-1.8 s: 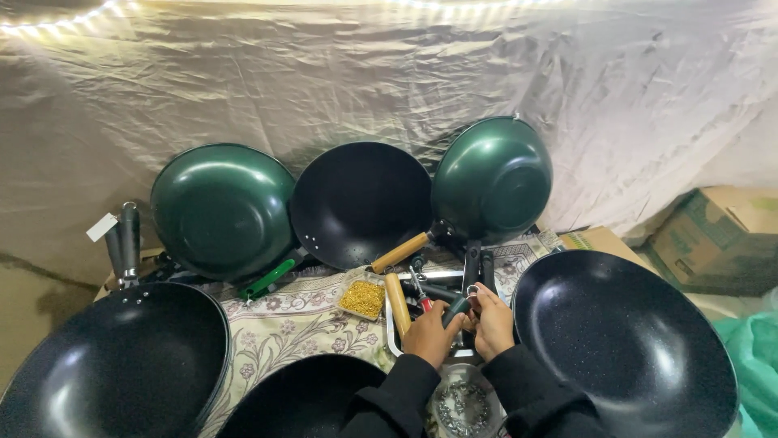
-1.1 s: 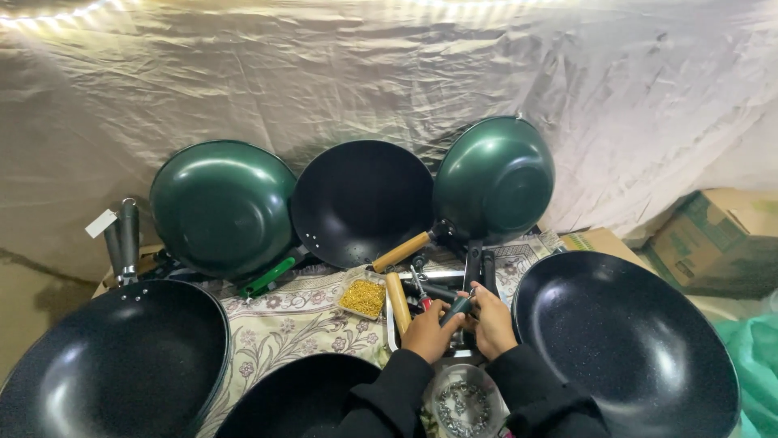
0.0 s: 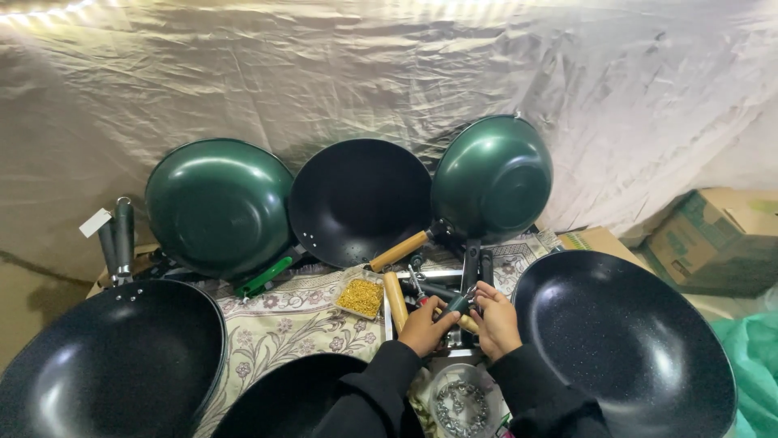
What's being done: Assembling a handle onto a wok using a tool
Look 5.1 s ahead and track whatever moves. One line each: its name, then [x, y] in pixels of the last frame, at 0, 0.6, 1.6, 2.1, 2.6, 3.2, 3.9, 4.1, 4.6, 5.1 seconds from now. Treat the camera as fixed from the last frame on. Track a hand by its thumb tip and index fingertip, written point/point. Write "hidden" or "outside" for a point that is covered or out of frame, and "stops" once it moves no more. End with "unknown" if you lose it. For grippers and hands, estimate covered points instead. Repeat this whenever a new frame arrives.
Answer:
right hand: [476, 300]/[480, 281] [479, 289]/[472, 281] [470, 287]/[468, 281] [479, 288]/[477, 277] [472, 302]/[481, 278] [477, 295]/[473, 271] [475, 294]/[482, 266] [482, 283]/[483, 257] [486, 286]/[491, 258] [476, 293]/[491, 269]

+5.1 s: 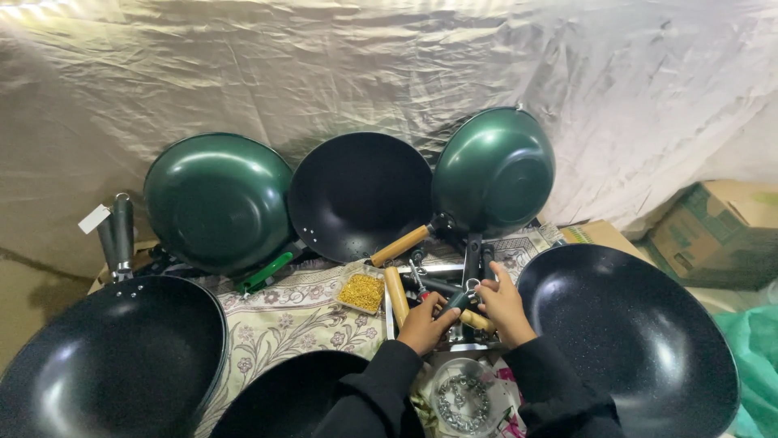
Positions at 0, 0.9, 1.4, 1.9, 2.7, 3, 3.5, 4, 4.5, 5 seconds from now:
right hand: [477, 288]/[492, 265] [472, 276]/[494, 265] [470, 274]/[491, 264] [473, 276]/[492, 264] [476, 277]/[493, 261] [475, 280]/[498, 266] [476, 281]/[499, 267] [478, 283]/[498, 266] [476, 282]/[492, 264] [471, 282]/[488, 267]

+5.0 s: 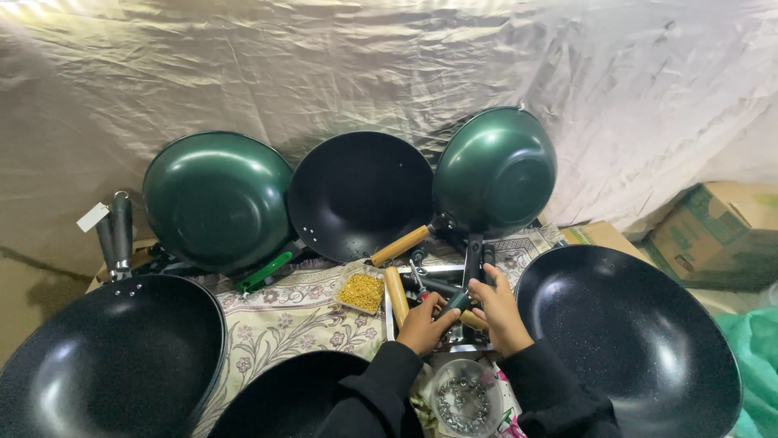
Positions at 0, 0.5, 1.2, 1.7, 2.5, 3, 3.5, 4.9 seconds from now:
right hand: [471, 281]/[487, 266] [473, 286]/[488, 267] [474, 288]/[488, 269] [476, 288]/[491, 267] [479, 276]/[497, 261] [483, 271]/[500, 266] [482, 271]/[494, 270] [476, 270]/[493, 259]

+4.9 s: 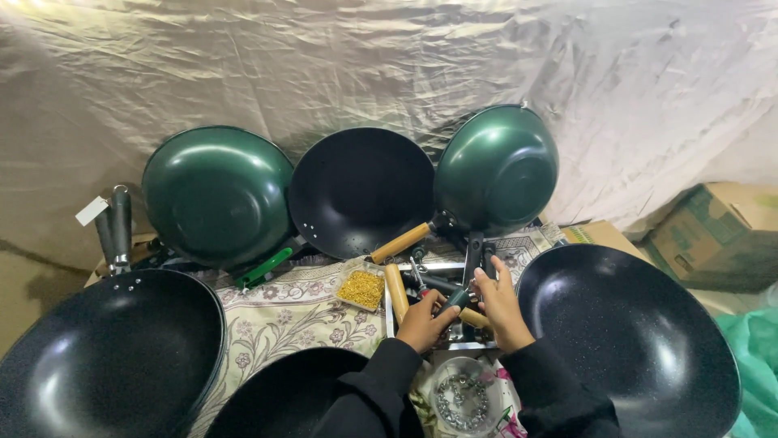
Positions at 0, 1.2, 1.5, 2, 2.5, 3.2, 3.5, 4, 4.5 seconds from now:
right hand: [477, 269]/[494, 258] [479, 275]/[489, 262] [477, 274]/[488, 263] [480, 274]/[489, 263] [487, 272]/[493, 262] [480, 273]/[483, 266] stops

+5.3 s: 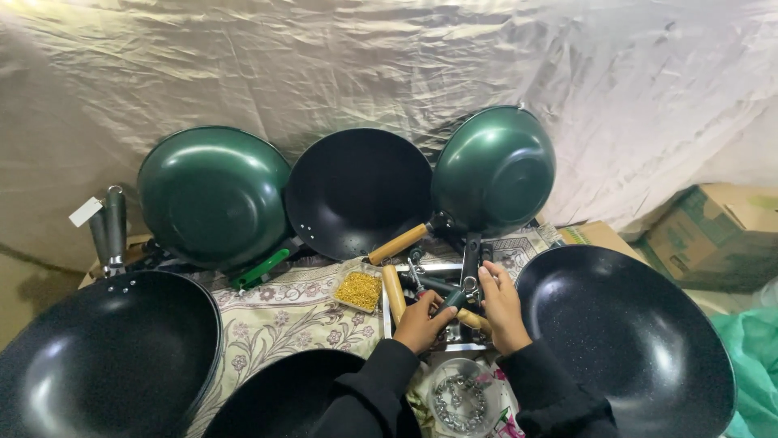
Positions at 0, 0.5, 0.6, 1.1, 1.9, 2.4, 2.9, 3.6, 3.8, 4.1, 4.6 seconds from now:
right hand: [482, 268]/[484, 263] [481, 270]/[485, 265] [482, 269]/[485, 264] [476, 270]/[484, 264] [478, 270]/[492, 264] [480, 271]/[494, 261] [479, 272]/[489, 265] [489, 271]/[500, 263] [480, 271]/[492, 265] stops

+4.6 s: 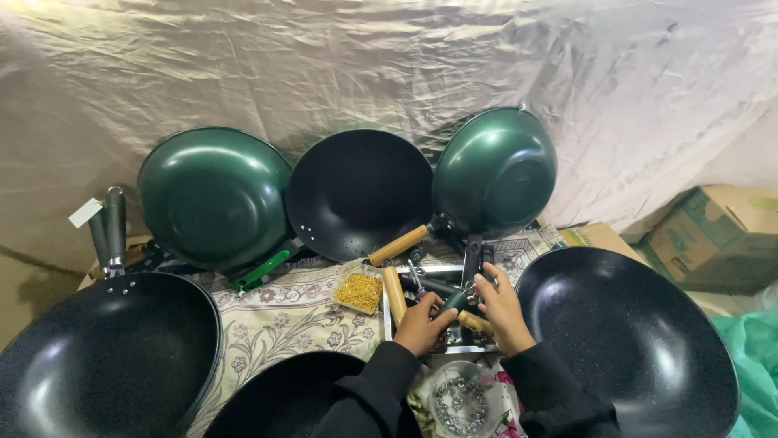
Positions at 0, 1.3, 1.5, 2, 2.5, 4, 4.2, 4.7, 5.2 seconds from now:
dark green wok handle: [453, 303] [446, 310] [445, 311] stops
metal hanging ring bolt: [470, 286] [462, 292] stops
left hand: [458, 313]/[444, 309] [447, 317]/[439, 317] [446, 317]/[436, 317] stops
right hand: [477, 274]/[486, 263] [464, 287]/[461, 288] [466, 286]/[460, 290] [466, 286]/[463, 295] [466, 287]/[469, 296] [460, 290]/[460, 280] [464, 292]/[462, 281] [462, 288]/[456, 281] [460, 298]/[468, 281]

